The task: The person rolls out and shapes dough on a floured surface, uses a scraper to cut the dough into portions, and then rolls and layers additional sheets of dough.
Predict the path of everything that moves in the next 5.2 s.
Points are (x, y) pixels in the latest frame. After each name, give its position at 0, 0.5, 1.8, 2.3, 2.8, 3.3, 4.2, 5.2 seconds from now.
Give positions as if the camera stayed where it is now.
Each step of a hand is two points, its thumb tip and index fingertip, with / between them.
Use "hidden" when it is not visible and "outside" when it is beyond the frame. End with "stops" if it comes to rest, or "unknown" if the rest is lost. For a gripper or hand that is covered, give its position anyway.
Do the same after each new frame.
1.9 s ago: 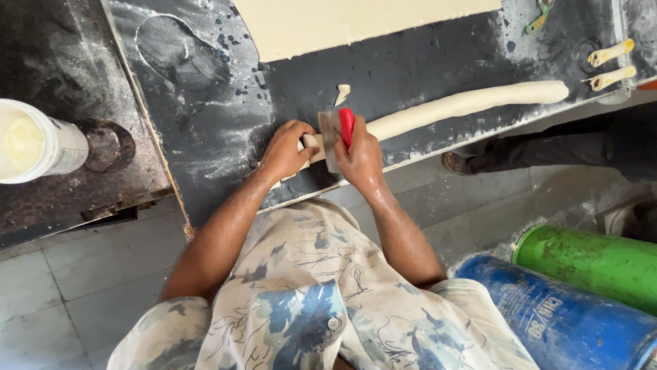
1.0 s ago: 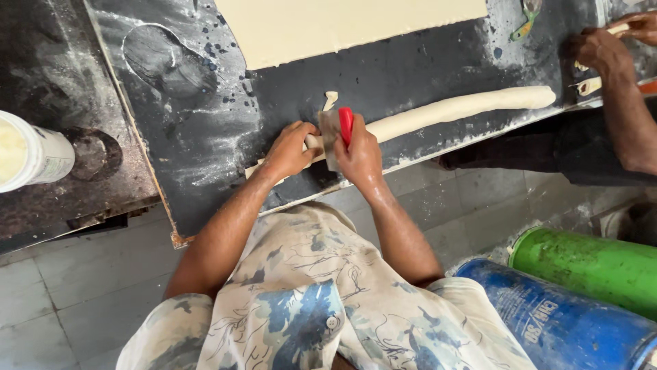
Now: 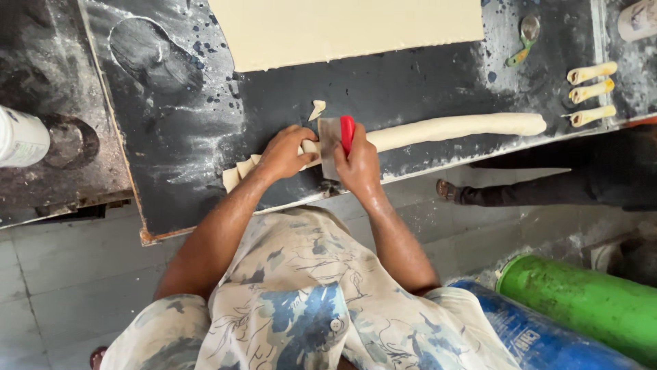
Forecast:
metal dough scraper with red handle: (336, 142) (331, 132) (374, 116) (375, 135) (398, 122) (386, 129) (404, 126) (413, 123)
left hand: (315, 156)/(313, 138) (318, 153)/(312, 137) (339, 146)/(340, 129) (354, 146)/(350, 136) (356, 148)/(360, 129) (367, 146)/(364, 132) (385, 142)/(382, 130) (398, 138)/(396, 127)
right hand: (339, 141)/(349, 128) (332, 134)/(339, 126) (374, 121)/(386, 108) (380, 138)/(390, 126) (396, 124)/(408, 110) (386, 130)/(395, 121) (402, 128)/(413, 121) (413, 125)/(423, 116)

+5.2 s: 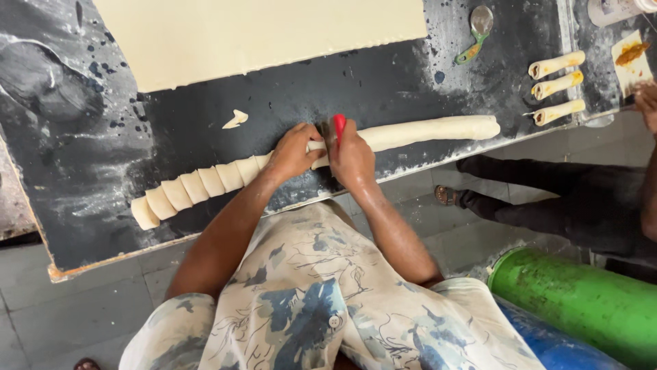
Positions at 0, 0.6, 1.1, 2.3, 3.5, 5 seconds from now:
metal dough scraper with red handle: (334, 136) (355, 131) (336, 109) (382, 125) (396, 129) (398, 107)
left hand: (320, 151)/(317, 139) (333, 149)/(332, 133) (331, 150)/(326, 135) (351, 149)/(355, 129) (372, 145)/(371, 129) (388, 142)/(385, 127)
right hand: (334, 138)/(343, 127) (357, 130)/(369, 111) (337, 125)/(350, 109) (382, 129)/(393, 113) (398, 128)/(409, 112) (400, 117)/(410, 107)

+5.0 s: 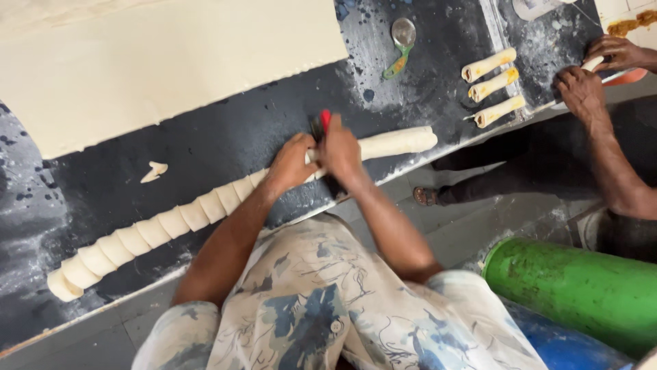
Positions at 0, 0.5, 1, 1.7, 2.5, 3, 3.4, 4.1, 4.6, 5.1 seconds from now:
metal dough scraper with red handle: (321, 125) (354, 135) (338, 114) (365, 138) (375, 134) (384, 132) (394, 137) (407, 128) (403, 137) (390, 129)
left hand: (319, 161)/(314, 146) (337, 156)/(336, 140) (336, 153)/(332, 140) (348, 155)/(345, 143) (357, 153)/(356, 139) (359, 155)/(358, 140) (373, 150)/(371, 136) (375, 153)/(380, 131) (384, 151)/(381, 137) (379, 146)/(376, 138)
right hand: (325, 135)/(333, 123) (356, 136)/(367, 116) (340, 130)/(350, 119) (365, 143)/(376, 130) (378, 139)/(390, 123) (387, 131)/(400, 115) (396, 138)/(409, 124) (407, 133)/(419, 117) (405, 140)/(416, 127) (386, 137)/(399, 124)

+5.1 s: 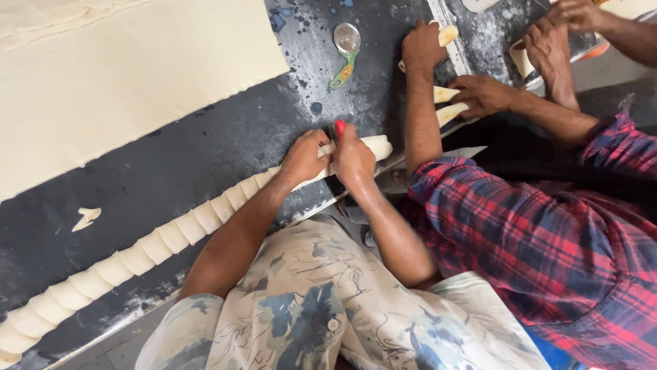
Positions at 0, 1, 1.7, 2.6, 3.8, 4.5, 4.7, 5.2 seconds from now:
metal dough scraper with red handle: (339, 134) (372, 138) (359, 138) (374, 132) (383, 126) (384, 119) (415, 116) (391, 118)
left hand: (330, 153)/(326, 144) (344, 151)/(341, 132) (339, 154)/(333, 141) (349, 150)/(346, 133) (358, 145)/(356, 125) (353, 149)/(350, 131) (363, 143)/(362, 119) (372, 145)/(369, 126)
right hand: (336, 142)/(347, 128) (371, 138)/(384, 124) (357, 141)/(370, 127) (377, 134)/(389, 125) (384, 127)/(397, 116) (391, 118)/(403, 100) (413, 119)/(426, 105) (391, 126)/(405, 114)

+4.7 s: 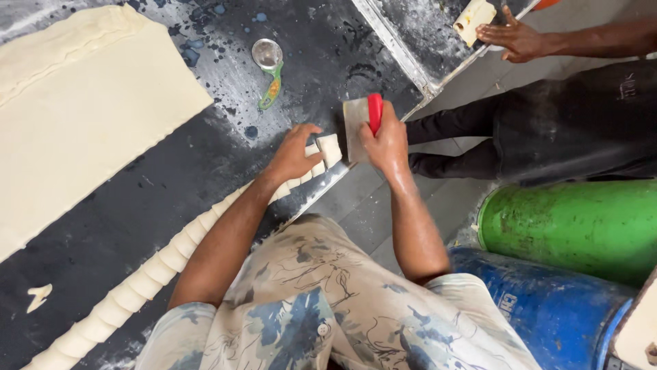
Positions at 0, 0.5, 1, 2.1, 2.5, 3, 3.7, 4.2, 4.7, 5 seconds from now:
metal dough scraper with red handle: (362, 123) (342, 128) (344, 117) (368, 113) stops
small twisted dough scrap: (39, 297) (39, 297) (39, 297) (39, 297) (39, 297) (18, 287) outside hidden hidden hidden
dough end piece: hidden hidden hidden (302, 79) (110, 62) (44, 42) hidden hidden hidden hidden
left hand: (323, 156)/(318, 131) (332, 156)/(326, 137) (332, 154)/(324, 136) (79, 255)/(56, 253) outside outside outside outside outside outside
right hand: (362, 126)/(372, 109) (345, 135)/(357, 120) (351, 115)/(360, 100) (310, 76)/(308, 70) (105, 64)/(97, 48) (55, 48)/(25, 22) (69, 73)/(72, 37) (63, 87)/(65, 48) (53, 96)/(64, 57) (43, 141)/(39, 119)

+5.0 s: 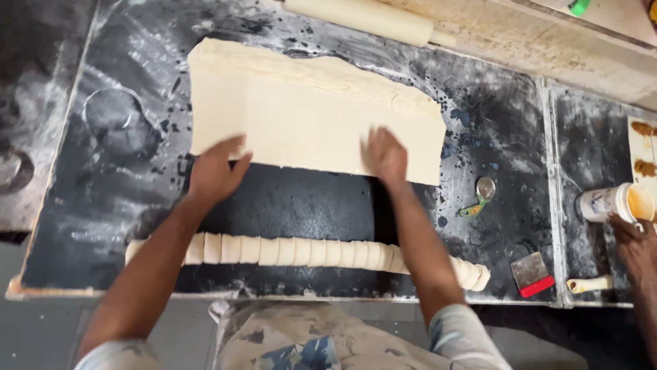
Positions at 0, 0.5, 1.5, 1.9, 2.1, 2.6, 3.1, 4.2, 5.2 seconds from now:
left hand: (247, 157)/(240, 141) (152, 259)/(144, 249) outside outside outside (16, 230)/(11, 216) (218, 136)/(207, 108) (172, 175)/(162, 153) (162, 157)/(175, 140)
right hand: (370, 139)/(376, 128) (278, 236)/(281, 219) outside outside outside (166, 116)/(201, 88) (362, 150)/(398, 144) (161, 82)/(176, 49) (184, 156)/(200, 135)

